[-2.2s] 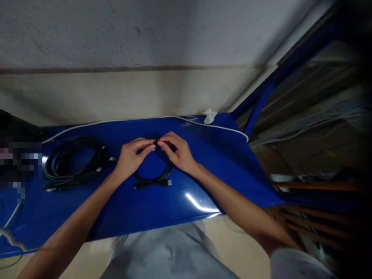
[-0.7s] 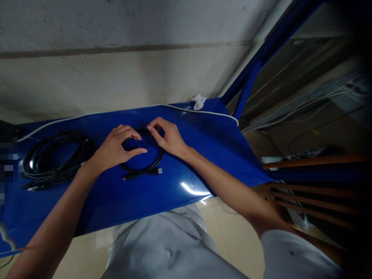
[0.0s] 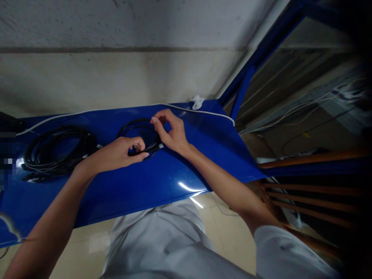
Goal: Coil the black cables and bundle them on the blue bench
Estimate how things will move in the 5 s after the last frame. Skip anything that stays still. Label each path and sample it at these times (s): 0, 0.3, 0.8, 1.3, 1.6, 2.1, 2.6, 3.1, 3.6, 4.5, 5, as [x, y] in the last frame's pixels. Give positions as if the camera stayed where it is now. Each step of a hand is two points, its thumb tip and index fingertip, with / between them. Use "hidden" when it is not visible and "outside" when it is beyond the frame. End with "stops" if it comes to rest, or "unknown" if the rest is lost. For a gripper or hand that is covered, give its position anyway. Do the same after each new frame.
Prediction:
small coiled black cable: [140, 138] [139, 139] [140, 140] [140, 140] [142, 130] [140, 125] [140, 125] [140, 121] stops
left hand: [149, 154]/[143, 154] [148, 151]/[145, 150] [141, 160]/[140, 158] [146, 160]/[143, 160] [148, 143]/[146, 139] [147, 134]/[147, 125] [146, 132]/[144, 128] [143, 128]/[139, 128] [140, 124]/[135, 127] [139, 123]/[133, 126] [135, 122]/[133, 124]
right hand: [152, 120]/[153, 122] [145, 135]/[144, 135] [153, 126]/[152, 127] [152, 124]/[151, 124] [158, 122]/[155, 122] [145, 129]/[143, 129] [143, 130]/[141, 132] [144, 129]/[141, 129] [144, 130]/[141, 125] [146, 130]/[146, 129] [138, 130]/[143, 132]

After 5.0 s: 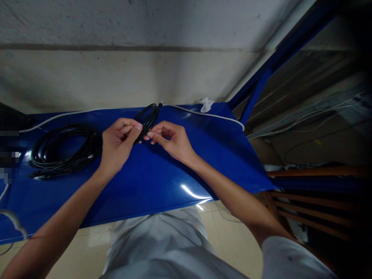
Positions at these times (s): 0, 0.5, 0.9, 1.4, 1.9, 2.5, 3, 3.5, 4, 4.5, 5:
small coiled black cable: [146, 122] [141, 122] [138, 123] [139, 125] [143, 127] [144, 129] [144, 130] [146, 130] stops
left hand: [143, 125]/[140, 127] [145, 127]/[143, 127] [148, 129]/[146, 129] [149, 130]/[146, 131] [152, 132]/[149, 134] [152, 135]/[149, 133] [154, 135]/[151, 139] [152, 135]/[149, 132] [153, 139]/[150, 132] [150, 137]/[150, 134] [147, 136]/[150, 135]

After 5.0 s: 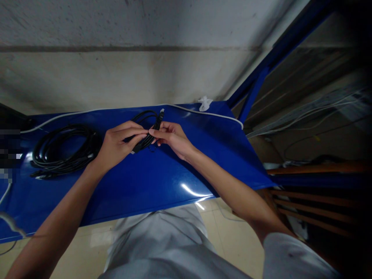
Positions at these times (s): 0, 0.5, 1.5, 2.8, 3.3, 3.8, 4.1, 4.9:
small coiled black cable: [146, 130] [146, 130] [141, 130] [145, 133] [155, 147] [156, 154] [157, 157] [155, 159]
left hand: [146, 135]/[149, 134] [144, 138]/[149, 136] [145, 136]/[143, 139] [144, 136]/[139, 139] [156, 162]/[158, 164] [154, 170]/[153, 173] [162, 161]/[155, 164] [148, 140]/[151, 137]
right hand: [147, 131]/[154, 133] [146, 132]/[152, 134] [142, 140]/[156, 139] [161, 126]/[160, 127] [157, 125]/[159, 127] [156, 133]/[156, 134] stops

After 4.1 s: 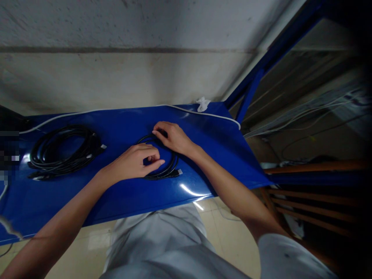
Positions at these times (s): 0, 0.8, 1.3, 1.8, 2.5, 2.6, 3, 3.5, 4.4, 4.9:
left hand: [161, 160]/[154, 164] [147, 140]/[150, 137] [147, 138]/[150, 136] [147, 138]/[151, 135] [147, 139]/[153, 134] [147, 139]/[153, 134] [152, 144]/[153, 136] [152, 142]/[151, 135] [147, 140]/[150, 134] [147, 141]/[149, 135]

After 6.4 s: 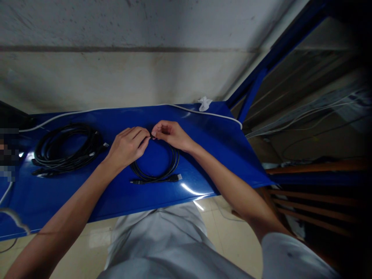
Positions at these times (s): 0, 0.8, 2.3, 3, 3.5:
right hand: [150, 135]/[154, 133] [151, 132]/[155, 132] [151, 131]/[155, 133] [157, 125]/[158, 128] [152, 134]/[148, 135]

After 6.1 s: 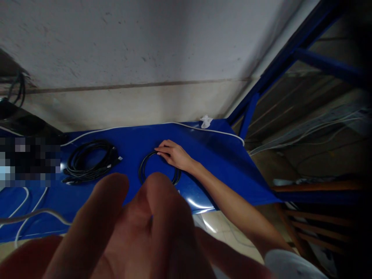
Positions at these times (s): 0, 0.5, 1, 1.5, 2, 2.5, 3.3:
right hand: [159, 153]/[152, 152] [158, 154]/[152, 152] [158, 153]/[154, 150] [158, 151]/[156, 149] [159, 151]/[158, 147] stops

